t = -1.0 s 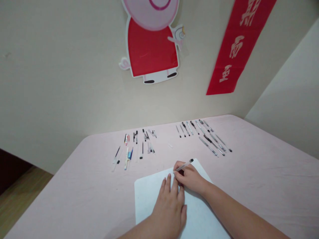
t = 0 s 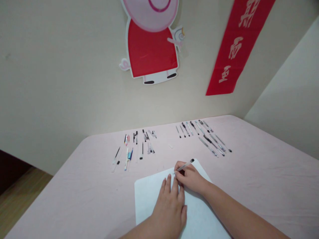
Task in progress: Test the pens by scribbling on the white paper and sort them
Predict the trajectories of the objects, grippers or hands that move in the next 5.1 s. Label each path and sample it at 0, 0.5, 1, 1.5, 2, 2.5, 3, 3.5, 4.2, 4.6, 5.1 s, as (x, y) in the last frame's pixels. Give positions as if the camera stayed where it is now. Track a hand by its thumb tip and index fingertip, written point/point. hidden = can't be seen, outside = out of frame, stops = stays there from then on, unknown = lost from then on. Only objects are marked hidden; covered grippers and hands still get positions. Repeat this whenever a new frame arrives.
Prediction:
clear gel pen with black end: (184, 166) (186, 164) (185, 165) (184, 165) (185, 166) (189, 163) (192, 173) (183, 162) (170, 152) (176, 176) (187, 166)
clear pen cap: (170, 146) (170, 146) (170, 146) (170, 146) (170, 146) (170, 146) (170, 146) (170, 146) (168, 158) (166, 166) (162, 166)
right hand: (177, 173)/(176, 176) (178, 173)/(177, 175) (177, 172)/(177, 174) (178, 173)/(177, 175) (178, 173)/(178, 175) (178, 167)/(177, 169) (178, 164)/(173, 164) (175, 157)/(171, 155) (170, 151)/(166, 145) (166, 172)/(165, 164) (176, 159)/(168, 162)

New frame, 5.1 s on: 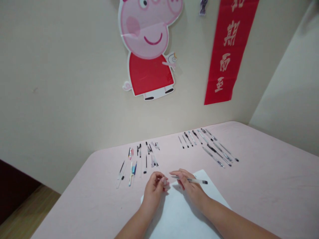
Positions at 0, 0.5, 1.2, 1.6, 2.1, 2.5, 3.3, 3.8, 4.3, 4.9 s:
clear gel pen with black end: (190, 180) (185, 175) (181, 177) (180, 182) (180, 183) (180, 183) (176, 179) (181, 175) (207, 159) (207, 160)
clear pen cap: (165, 181) (166, 181) (168, 181) (167, 185) (167, 186) (167, 186) (166, 182) (171, 170) hidden hidden
left hand: (166, 177)/(164, 178) (166, 176)/(166, 182) (167, 178)/(168, 179) (164, 177)/(168, 180) (164, 178)/(168, 184) (165, 177)/(167, 185) (162, 176)/(164, 177) (163, 176)/(164, 176) (172, 187)/(171, 197) (173, 191)/(173, 198)
right hand: (179, 173)/(171, 176) (175, 172)/(178, 178) (172, 177)/(170, 181) (172, 179)/(164, 182) (172, 180)/(163, 185) (171, 181)/(163, 186) (178, 173)/(177, 174) (191, 180)/(189, 183) (211, 161)/(210, 162) (188, 168)/(191, 172)

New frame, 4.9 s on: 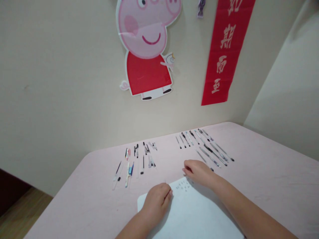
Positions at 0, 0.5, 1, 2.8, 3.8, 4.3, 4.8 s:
white and grey pen barrel: (150, 163) (150, 163) (150, 163) hidden (154, 177) (155, 178) (155, 179)
left hand: (170, 192)/(170, 199) (170, 192)/(171, 199) (171, 193)/(171, 200) (153, 172)/(156, 173) (152, 170)/(152, 176) (153, 170)/(153, 175) (155, 171)/(158, 172)
right hand: (186, 168)/(188, 172) (183, 174)/(185, 177) (165, 168)/(161, 165) (157, 186)/(148, 187) (169, 167)/(162, 167) (168, 167)/(162, 168) (166, 167)/(163, 168)

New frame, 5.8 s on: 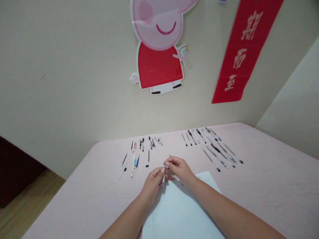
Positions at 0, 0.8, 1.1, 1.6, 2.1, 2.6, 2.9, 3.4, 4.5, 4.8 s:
left hand: (166, 168)/(168, 174) (167, 169)/(169, 170) (165, 167)/(166, 168) (161, 166)/(162, 167) (161, 166)/(162, 167) (161, 165)/(161, 167) (161, 166)/(162, 166) (167, 168)/(168, 171) (168, 170)/(169, 171) (162, 166)/(163, 168)
right hand: (165, 163)/(165, 165) (171, 157)/(166, 159) (173, 162)/(169, 163) (171, 168)/(167, 165) (170, 167)/(167, 166) (169, 166)/(167, 167) (169, 163)/(167, 165) (170, 159)/(167, 163) (171, 159)/(166, 162) (175, 160)/(169, 159)

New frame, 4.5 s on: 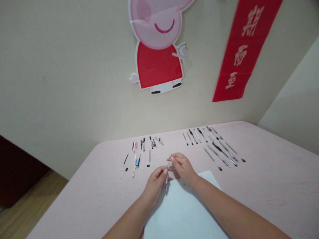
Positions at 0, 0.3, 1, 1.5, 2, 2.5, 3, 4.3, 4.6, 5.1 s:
white and grey pen barrel: (166, 178) (162, 175) (161, 175) (161, 175) (165, 169) (166, 170) (165, 172) (163, 177) (165, 173) (166, 173)
black ink refill: hidden (173, 157) (173, 159) (173, 160) (177, 152) (175, 154) (168, 161) (166, 159) (168, 160) (170, 162)
left hand: (169, 169)/(171, 171) (163, 166)/(164, 167) (163, 165)/(164, 168) (163, 165)/(164, 168) (167, 168)/(168, 168) (168, 169)/(170, 169) (167, 169)/(169, 168) (166, 167)/(167, 168) (168, 169)/(169, 170) (169, 171)/(169, 171)
right hand: (172, 158)/(167, 162) (176, 159)/(170, 159) (176, 162)/(176, 163) (177, 164)/(177, 165) (172, 156)/(173, 158) (170, 159)/(171, 160) (167, 162)/(165, 168) (172, 160)/(171, 159) (176, 150)/(178, 149) (175, 150)/(176, 146)

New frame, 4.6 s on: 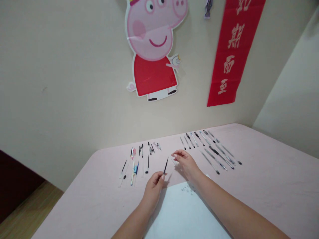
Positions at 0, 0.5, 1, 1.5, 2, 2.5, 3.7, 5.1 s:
grey pen grip section: hidden hidden hidden (175, 163) (174, 162) (175, 152) (171, 159) (166, 169)
right hand: (173, 155)/(175, 154) (172, 155)/(173, 151) (169, 159)/(170, 154) (173, 158)/(172, 158) (178, 164)/(177, 164) (178, 153)/(177, 152) (174, 153)/(173, 156) (167, 163)/(170, 166)

